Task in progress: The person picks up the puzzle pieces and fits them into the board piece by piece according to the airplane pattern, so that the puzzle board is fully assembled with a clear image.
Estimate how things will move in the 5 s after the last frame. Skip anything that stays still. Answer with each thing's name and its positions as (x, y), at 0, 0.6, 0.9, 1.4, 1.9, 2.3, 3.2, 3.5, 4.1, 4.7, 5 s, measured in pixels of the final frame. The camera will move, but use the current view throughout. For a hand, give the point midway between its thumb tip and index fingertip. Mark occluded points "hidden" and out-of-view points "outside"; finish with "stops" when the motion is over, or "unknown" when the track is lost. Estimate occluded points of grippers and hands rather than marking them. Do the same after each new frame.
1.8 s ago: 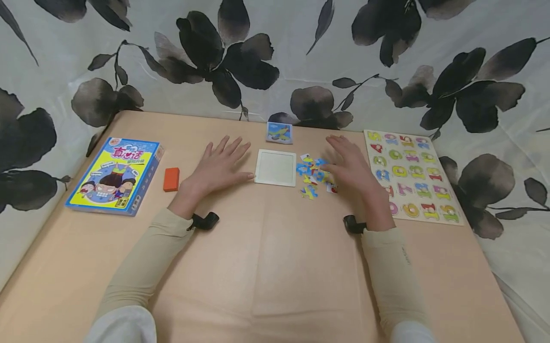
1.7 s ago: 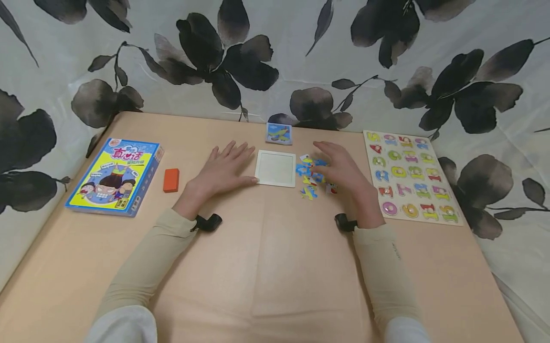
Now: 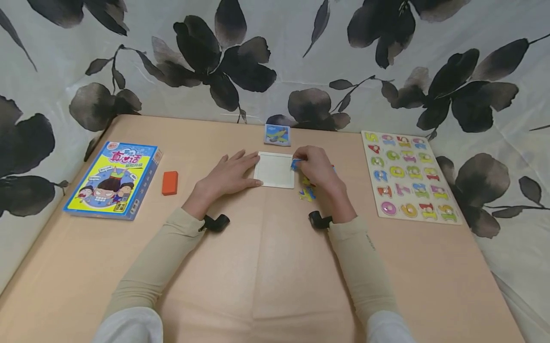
blue sky corner puzzle piece: (295, 165) (274, 161) (269, 161) stops
blue sky edge puzzle piece: (319, 164) (319, 164) (319, 164) (319, 164) (319, 164) (319, 164) (319, 163) (318, 164) (319, 162) (313, 155) (304, 154)
right hand: (294, 161) (275, 156) (270, 156) (268, 156) (268, 156) (273, 154) (320, 158) (319, 163) (319, 161) (312, 153) (302, 151)

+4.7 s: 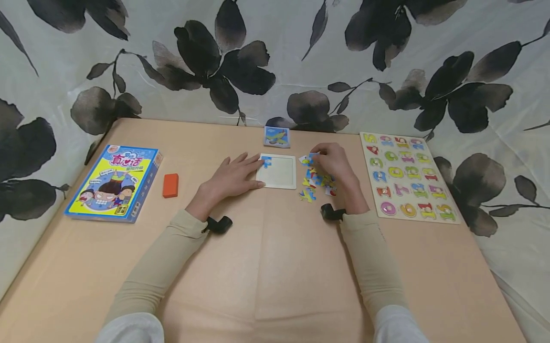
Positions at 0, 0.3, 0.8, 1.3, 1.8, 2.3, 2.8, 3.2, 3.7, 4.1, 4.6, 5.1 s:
blue sky edge puzzle piece: (313, 156) (303, 155) (286, 157) (275, 160) stops
right hand: (311, 154) (302, 152) (287, 154) (276, 156) (276, 157) (275, 159) (278, 161) (279, 161) (280, 161) (279, 161) (285, 155) (304, 152)

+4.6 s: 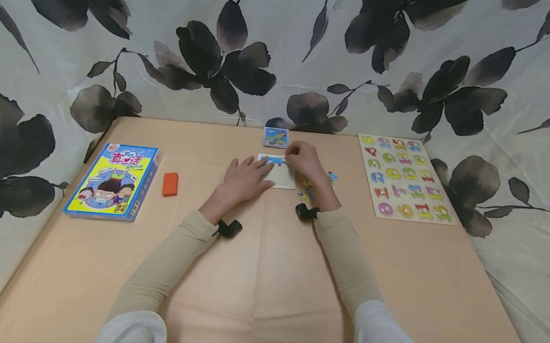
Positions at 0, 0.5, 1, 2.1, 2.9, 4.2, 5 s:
blue puzzle piece with red airplane tail: hidden (311, 171) (311, 171) (311, 171) (312, 171) (310, 165) (297, 156)
right hand: (285, 155) (303, 152) (312, 156) (316, 167) (310, 171) (309, 164) (294, 154)

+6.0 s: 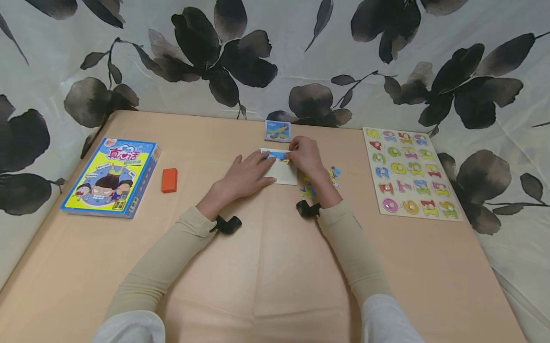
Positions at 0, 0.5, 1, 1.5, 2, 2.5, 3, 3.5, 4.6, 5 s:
right hand: (285, 152) (289, 152) (293, 160) (295, 160) (302, 158) (309, 151) (314, 151) (317, 157) (318, 176) (319, 174)

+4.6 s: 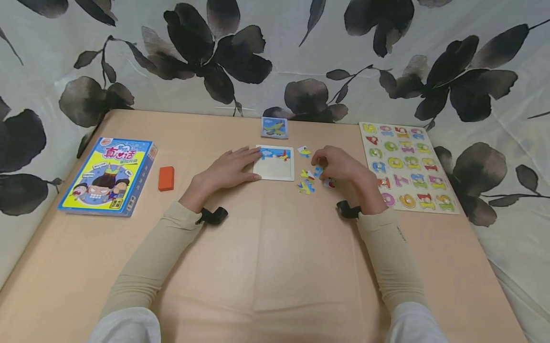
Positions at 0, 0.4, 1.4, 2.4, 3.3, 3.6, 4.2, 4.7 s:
blue puzzle piece with yellow airplane nose: (319, 171) (318, 169) (279, 157) (265, 159) stops
right hand: (314, 172) (315, 170) (281, 156) (269, 159) (270, 161) (269, 161) (271, 159) (293, 150)

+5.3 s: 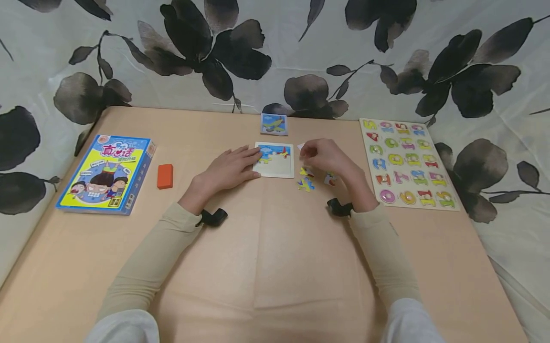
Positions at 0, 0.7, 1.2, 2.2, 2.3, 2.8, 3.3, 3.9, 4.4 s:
yellow and blue airplane body puzzle piece: (306, 185) (305, 186) (304, 186) (299, 181) (300, 178) (293, 160) (281, 156) (273, 156) (273, 158)
right hand: (302, 159) (303, 188) (301, 189) (300, 177) (299, 175) (290, 158) (279, 154) (271, 153) (272, 154)

